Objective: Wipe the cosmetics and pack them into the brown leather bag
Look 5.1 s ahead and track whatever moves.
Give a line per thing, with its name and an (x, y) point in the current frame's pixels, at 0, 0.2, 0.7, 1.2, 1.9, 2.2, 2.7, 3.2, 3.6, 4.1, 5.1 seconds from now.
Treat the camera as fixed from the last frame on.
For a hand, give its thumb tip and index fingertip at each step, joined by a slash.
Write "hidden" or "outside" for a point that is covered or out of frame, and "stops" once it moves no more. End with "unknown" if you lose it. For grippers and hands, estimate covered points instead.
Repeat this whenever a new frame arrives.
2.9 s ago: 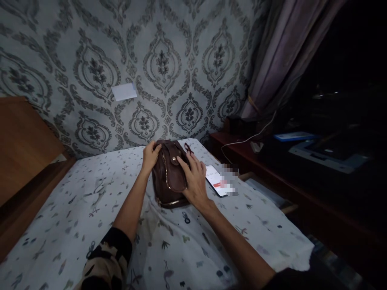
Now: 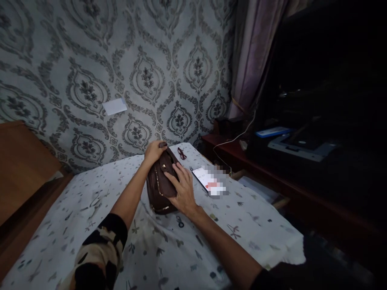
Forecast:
small dark wiping cloth: (162, 145) (161, 144) (160, 146) (160, 146) (161, 146) (155, 146) (148, 152) (148, 152) (149, 151) (149, 153) (164, 147)
left hand: (166, 147)/(166, 149) (164, 146)/(164, 149) (164, 146)/(163, 149) (164, 146)/(163, 150) (167, 147)/(165, 150) (160, 149)/(159, 147) (150, 154)/(151, 154) (150, 152)/(149, 156) (150, 152)/(149, 155) (151, 154)/(150, 157) (168, 150)/(167, 152)

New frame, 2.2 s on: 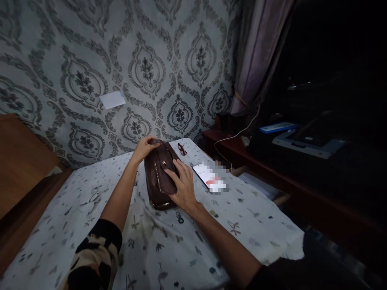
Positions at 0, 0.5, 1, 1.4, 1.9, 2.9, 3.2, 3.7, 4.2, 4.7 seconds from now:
small dark wiping cloth: (154, 142) (148, 148) (148, 147) (148, 147) (149, 149) (164, 143) (161, 143) (162, 146) stops
left hand: (160, 144)/(159, 143) (150, 150)/(150, 150) (150, 148)/(149, 151) (149, 148)/(149, 151) (150, 150)/(149, 153) (168, 146)/(167, 148) (167, 145)/(165, 149) (169, 146)/(165, 150) stops

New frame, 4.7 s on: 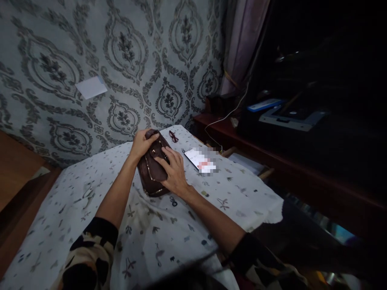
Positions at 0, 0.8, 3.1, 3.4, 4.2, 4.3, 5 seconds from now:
small dark wiping cloth: (151, 135) (138, 140) (152, 134) (153, 136) (138, 142) stops
left hand: (159, 135)/(154, 139) (141, 142)/(140, 143) (159, 136)/(156, 141) (161, 139)/(156, 142) (142, 145)/(138, 148) stops
right hand: (154, 172)/(154, 158) (153, 172)/(153, 158) (156, 170)/(155, 157) (157, 170)/(155, 157) (163, 167)/(152, 160) (164, 167)/(153, 160) (166, 167)/(154, 162)

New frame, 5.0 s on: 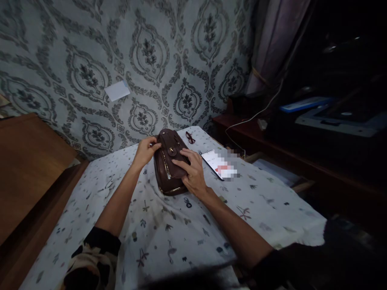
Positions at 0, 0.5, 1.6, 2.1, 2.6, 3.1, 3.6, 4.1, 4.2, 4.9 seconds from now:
small dark wiping cloth: (156, 143) (157, 144) (169, 140) (171, 142) (155, 145) stops
left hand: (161, 145)/(157, 147) (162, 146)/(158, 150) (176, 142)/(173, 145) (179, 145)/(174, 146) (160, 147)/(159, 147) (159, 144)/(160, 147) (159, 145)/(157, 145) (160, 147)/(156, 148) (160, 148)/(157, 149) (161, 148)/(161, 149)
right hand: (182, 167)/(170, 162) (182, 167)/(171, 162) (184, 176)/(172, 163) (184, 174)/(173, 162) (177, 174)/(170, 164) (176, 172)/(170, 165) stops

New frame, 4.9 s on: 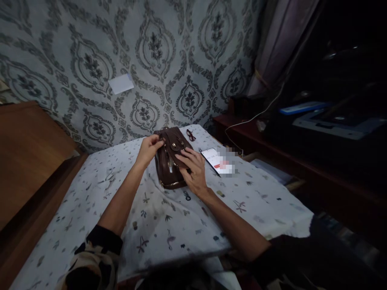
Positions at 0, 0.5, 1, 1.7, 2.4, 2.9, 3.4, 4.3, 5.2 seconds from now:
small dark wiping cloth: (159, 140) (160, 143) (173, 138) (175, 137) (162, 141) (160, 142) (163, 142) (169, 143) (175, 143)
left hand: (165, 142)/(164, 143) (165, 145)/(165, 146) (179, 142)/(179, 137) (182, 140)/(179, 143) (170, 144)/(168, 144) (163, 144)/(165, 143) (164, 143)/(168, 142) (173, 147)/(173, 142) (179, 143)/(182, 143)
right hand: (180, 164)/(174, 156) (178, 165)/(174, 158) (180, 164)/(181, 157) (186, 164)/(179, 158) (182, 165)/(176, 158) (182, 165)/(175, 158) (181, 165)/(175, 160) (181, 165)/(181, 158) (188, 167)/(190, 165)

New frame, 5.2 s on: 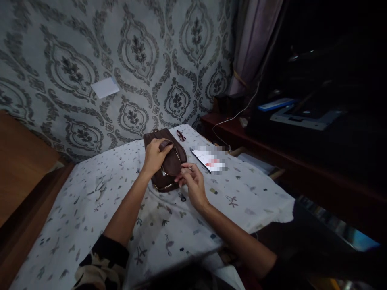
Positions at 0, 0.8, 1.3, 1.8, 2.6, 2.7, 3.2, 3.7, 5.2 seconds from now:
small dark wiping cloth: (165, 145) (165, 146) (166, 147) (167, 150) (155, 154) (154, 155) (150, 149) (153, 149) (156, 152)
left hand: (170, 145)/(172, 144) (171, 145)/(173, 144) (172, 146)/(174, 146) (175, 150)/(176, 149) (152, 154)/(156, 150) (152, 154)/(156, 150) (152, 150)/(155, 150) (152, 150)/(153, 154) (158, 154)/(155, 160)
right hand: (180, 168)/(182, 167) (174, 168)/(178, 174) (174, 167)/(178, 173) (174, 168)/(179, 173) (169, 172)/(169, 180) (169, 173)/(169, 181) (170, 172)/(168, 179) (169, 172)/(169, 179) (173, 169)/(170, 180)

